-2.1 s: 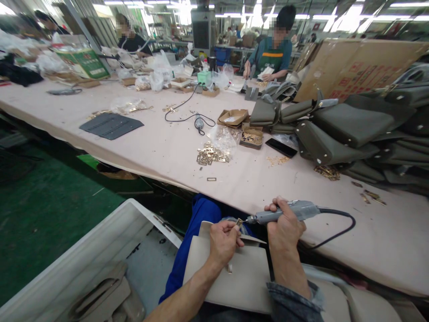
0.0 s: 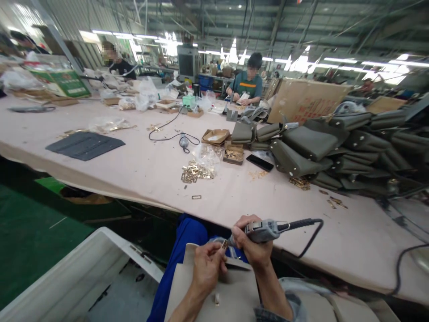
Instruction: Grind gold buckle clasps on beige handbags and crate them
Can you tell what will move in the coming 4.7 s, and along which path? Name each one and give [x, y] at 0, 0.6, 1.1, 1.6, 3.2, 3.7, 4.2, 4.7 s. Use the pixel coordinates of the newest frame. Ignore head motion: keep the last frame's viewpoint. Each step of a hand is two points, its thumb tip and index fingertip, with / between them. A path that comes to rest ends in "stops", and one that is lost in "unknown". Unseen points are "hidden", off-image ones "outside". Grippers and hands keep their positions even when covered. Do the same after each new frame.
grey corded rotary tool: [256, 233] [292, 223] [302, 208] hidden [284, 185] [284, 185] [286, 183] [286, 182]
beige handbag: [216, 293] [217, 298] [221, 289] [223, 263] [223, 245] stops
gold buckle clasp: [223, 244] [226, 238] [226, 231] [226, 230] [223, 226] stops
left hand: [228, 245]/[228, 253] [228, 244]/[230, 244] [226, 241]/[227, 231] [230, 233]/[228, 234] [227, 228]/[225, 231] stops
right hand: [236, 227]/[240, 228] [283, 214]/[285, 218] [297, 199]/[302, 201] unknown

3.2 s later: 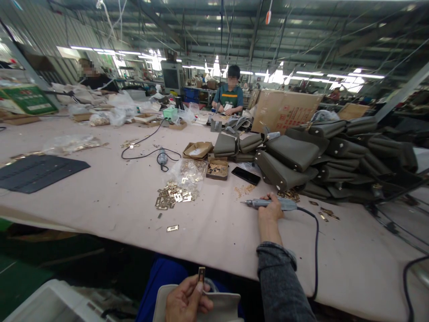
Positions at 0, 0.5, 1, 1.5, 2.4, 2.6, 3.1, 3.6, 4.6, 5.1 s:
grey corded rotary tool: [271, 204] [271, 205] [272, 203] [272, 204] [255, 273] [250, 282] [249, 287] [250, 289] stops
beige handbag: [200, 308] [199, 309] [199, 310] [199, 312] outside outside outside stops
gold buckle clasp: [201, 275] [201, 274] [201, 274] [201, 274] [202, 288] [202, 291] [200, 294] stops
left hand: [204, 281]/[205, 279] [204, 281]/[206, 280] [204, 281]/[205, 279] [204, 281]/[206, 280] [206, 292]/[210, 293] [206, 299]/[210, 295] [207, 307]/[211, 302] [211, 305]/[212, 299] [207, 301]/[210, 295] [207, 302]/[210, 297]
right hand: [269, 193]/[275, 199] [271, 193]/[276, 200] [272, 191]/[275, 197] [269, 192]/[273, 196] [252, 260]/[256, 262] [246, 269]/[250, 269] [244, 274]/[248, 273] [245, 274]/[249, 275] [244, 277]/[248, 277] [244, 279]/[246, 281]

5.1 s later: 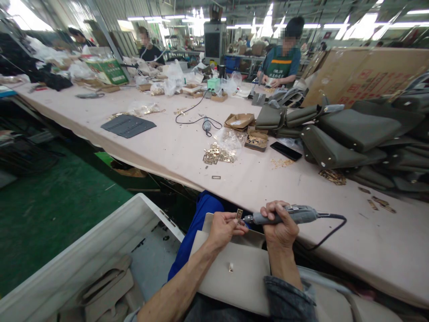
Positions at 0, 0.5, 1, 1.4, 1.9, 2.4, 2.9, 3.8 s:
grey corded rotary tool: [282, 216] [282, 217] [282, 218] [281, 218] [282, 218] [282, 221] [283, 226] [260, 223]
left hand: [244, 217]/[244, 219] [245, 218]/[244, 219] [246, 223]/[245, 221] [247, 222]/[246, 223] [247, 222]/[246, 224] [247, 222]/[247, 223] [247, 223]/[247, 223] [240, 228]/[243, 227]
right hand: [278, 207]/[279, 210] [279, 208]/[281, 211] [280, 208]/[282, 212] [279, 208]/[280, 211] [278, 207]/[280, 211] [275, 212]/[277, 214] [269, 217]/[273, 218] [238, 229]/[244, 221]

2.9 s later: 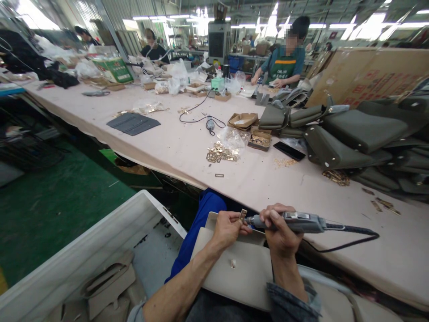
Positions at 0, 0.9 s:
grey corded rotary tool: [287, 222] [264, 218]
left hand: [250, 220]/[249, 220] [243, 224]/[246, 224]
right hand: [273, 213]/[277, 214] [242, 224]/[248, 217]

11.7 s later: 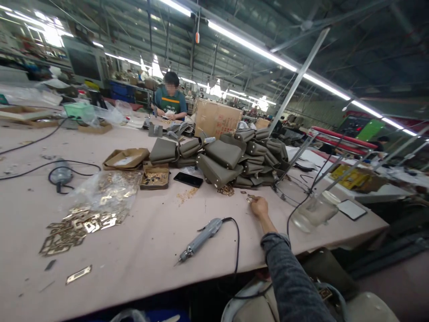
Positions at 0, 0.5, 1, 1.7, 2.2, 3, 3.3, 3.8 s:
right hand: [253, 203]/[253, 199] [247, 203]/[247, 204] [235, 218]/[234, 215] outside outside outside outside outside

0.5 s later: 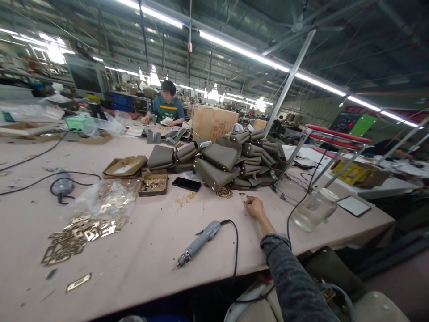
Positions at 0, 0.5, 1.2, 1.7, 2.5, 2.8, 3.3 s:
right hand: [246, 204]/[247, 205] [232, 220]/[232, 217] outside outside outside outside outside

